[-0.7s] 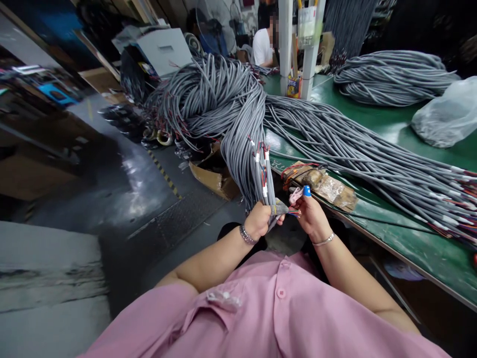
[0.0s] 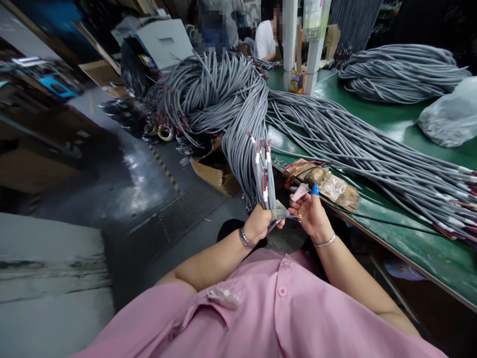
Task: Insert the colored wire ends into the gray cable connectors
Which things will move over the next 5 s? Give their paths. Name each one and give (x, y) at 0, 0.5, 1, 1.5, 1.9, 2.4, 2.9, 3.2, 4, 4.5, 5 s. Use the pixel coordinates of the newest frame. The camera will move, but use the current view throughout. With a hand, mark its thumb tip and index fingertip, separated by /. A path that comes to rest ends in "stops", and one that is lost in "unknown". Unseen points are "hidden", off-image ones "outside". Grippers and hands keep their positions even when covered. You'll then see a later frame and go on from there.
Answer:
bunch of gray cables with white sleeves: (265, 185) (259, 185) (255, 186) (256, 186) (255, 187) (255, 190) (267, 190) (255, 187) (263, 186) (275, 191) (259, 190)
left hand: (289, 213)/(284, 216) (286, 206)/(283, 211) (282, 207)/(280, 212) (284, 204)/(282, 208) (282, 206)/(281, 210) (283, 213)/(280, 217) (287, 223)/(282, 225) (284, 211)/(278, 217) (289, 210)/(284, 216) (291, 228)/(285, 227) (285, 215)/(284, 216)
right hand: (314, 187)/(297, 194) (306, 188)/(298, 191) (311, 187)/(298, 193) (312, 186)/(298, 192) (314, 187)/(298, 193) (289, 214)/(287, 211) (286, 214)/(285, 216) (312, 194)/(297, 200) (316, 189)/(298, 196) (285, 219)/(283, 219) (290, 215)/(290, 214)

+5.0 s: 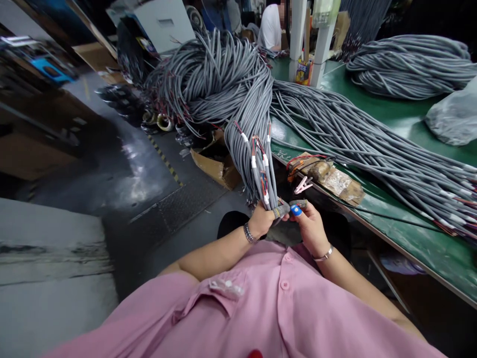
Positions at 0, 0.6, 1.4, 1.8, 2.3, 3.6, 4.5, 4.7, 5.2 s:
bunch of gray cables with white sleeves: (263, 182) (258, 181) (258, 180) (262, 182) (257, 181) (253, 182) (274, 173) stops
left hand: (289, 207)/(287, 209) (286, 206)/(282, 210) (287, 205)/(283, 207) (287, 208)/(282, 208) (288, 205)/(282, 207) (282, 201)/(280, 207) (296, 200)/(291, 204) (296, 201)/(290, 205) (294, 204)/(288, 206)
right hand: (294, 208)/(293, 206) (292, 204)/(292, 206) (288, 201)/(289, 205) (285, 202)/(286, 204) (288, 201)/(290, 205) (288, 211)/(290, 214) (317, 180)/(301, 188) stops

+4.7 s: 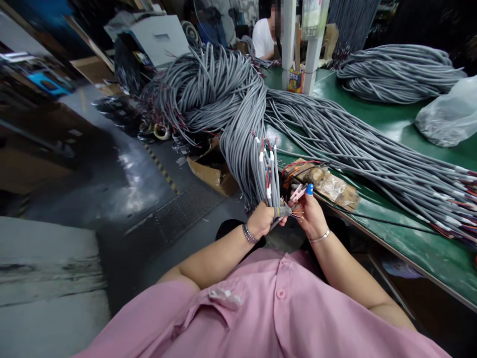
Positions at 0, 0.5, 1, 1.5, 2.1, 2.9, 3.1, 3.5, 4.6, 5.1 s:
bunch of gray cables with white sleeves: (268, 182) (266, 184) (266, 182) (267, 183) (267, 181) (259, 186) stops

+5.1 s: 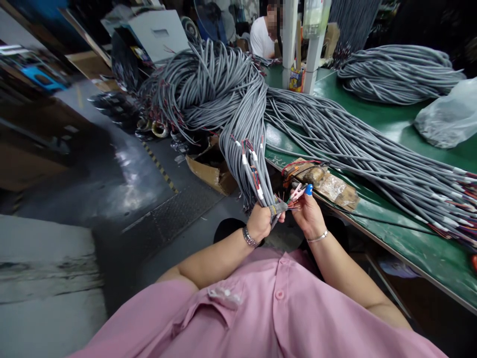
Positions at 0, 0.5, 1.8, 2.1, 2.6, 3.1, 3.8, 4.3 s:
bunch of gray cables with white sleeves: (257, 183) (256, 184) (253, 184) (249, 185) (250, 184) (249, 185) (266, 195) (251, 191)
left hand: (285, 205)/(282, 207) (285, 205)/(282, 208) (283, 205)/(281, 207) (280, 205)/(277, 209) (283, 202)/(280, 205) (280, 205)/(278, 208) (285, 225)/(280, 225) (280, 213)/(276, 214)
right hand: (307, 186)/(298, 192) (309, 186)/(298, 191) (314, 186)/(298, 191) (307, 189)/(299, 191) (307, 188)/(297, 193) (313, 189)/(295, 196) (283, 215)/(284, 218) (285, 216)/(284, 210)

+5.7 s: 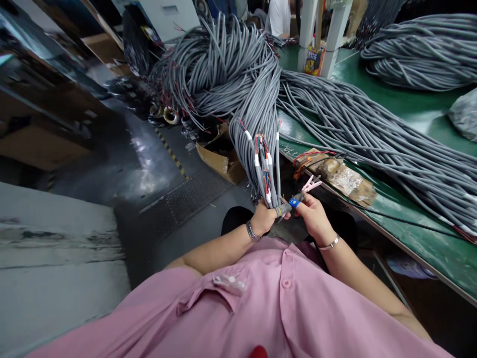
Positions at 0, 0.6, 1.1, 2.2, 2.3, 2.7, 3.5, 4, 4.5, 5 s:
bunch of gray cables with white sleeves: (265, 181) (257, 177) (268, 172) (266, 174) (267, 174) (267, 175) (260, 176) (262, 178) (258, 177) (266, 175)
left hand: (291, 207)/(287, 208) (286, 201)/(283, 202) (297, 196)/(294, 198) (297, 196)/(295, 202) (297, 196)/(295, 199) (297, 198)/(294, 200) (292, 193)/(290, 198) (296, 195)/(293, 202) (291, 196)/(287, 199) (295, 197)/(292, 203)
right hand: (291, 202)/(294, 204) (307, 200)/(299, 202) (321, 179)/(306, 185) (323, 179)/(307, 185) (323, 180)/(307, 185) (326, 179)/(310, 185) (321, 182)/(309, 188) (319, 180)/(311, 184) (327, 182)/(312, 188) (319, 182)/(310, 184)

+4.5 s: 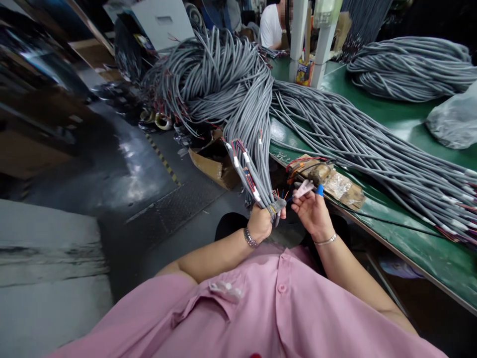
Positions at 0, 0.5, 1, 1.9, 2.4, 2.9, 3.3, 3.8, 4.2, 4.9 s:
bunch of gray cables with white sleeves: (252, 183) (260, 181) (261, 181) (244, 189) (247, 199) (250, 205) (191, 202) (254, 191) (263, 184) (261, 191)
pair of gray cables with colored wire ends: hidden hidden hidden hidden (271, 185) (283, 208) (332, 235) (293, 221) (287, 212) (276, 214)
left hand: (284, 201)/(281, 204) (288, 201)/(286, 208) (289, 200)/(287, 205) (266, 212)/(268, 214) (258, 240)/(264, 236) (262, 244)/(265, 232) (214, 227)/(230, 229) (271, 216)/(276, 211) (282, 213)/(288, 208) (279, 221)/(275, 221)
right hand: (318, 187)/(304, 192) (311, 186)/(303, 189) (312, 185)/(303, 188) (303, 207)/(296, 204) (291, 224)/(285, 218) (280, 199)/(273, 195) (317, 224)/(314, 229) (277, 223)/(275, 230) (271, 220)/(273, 226) (277, 226)/(274, 222)

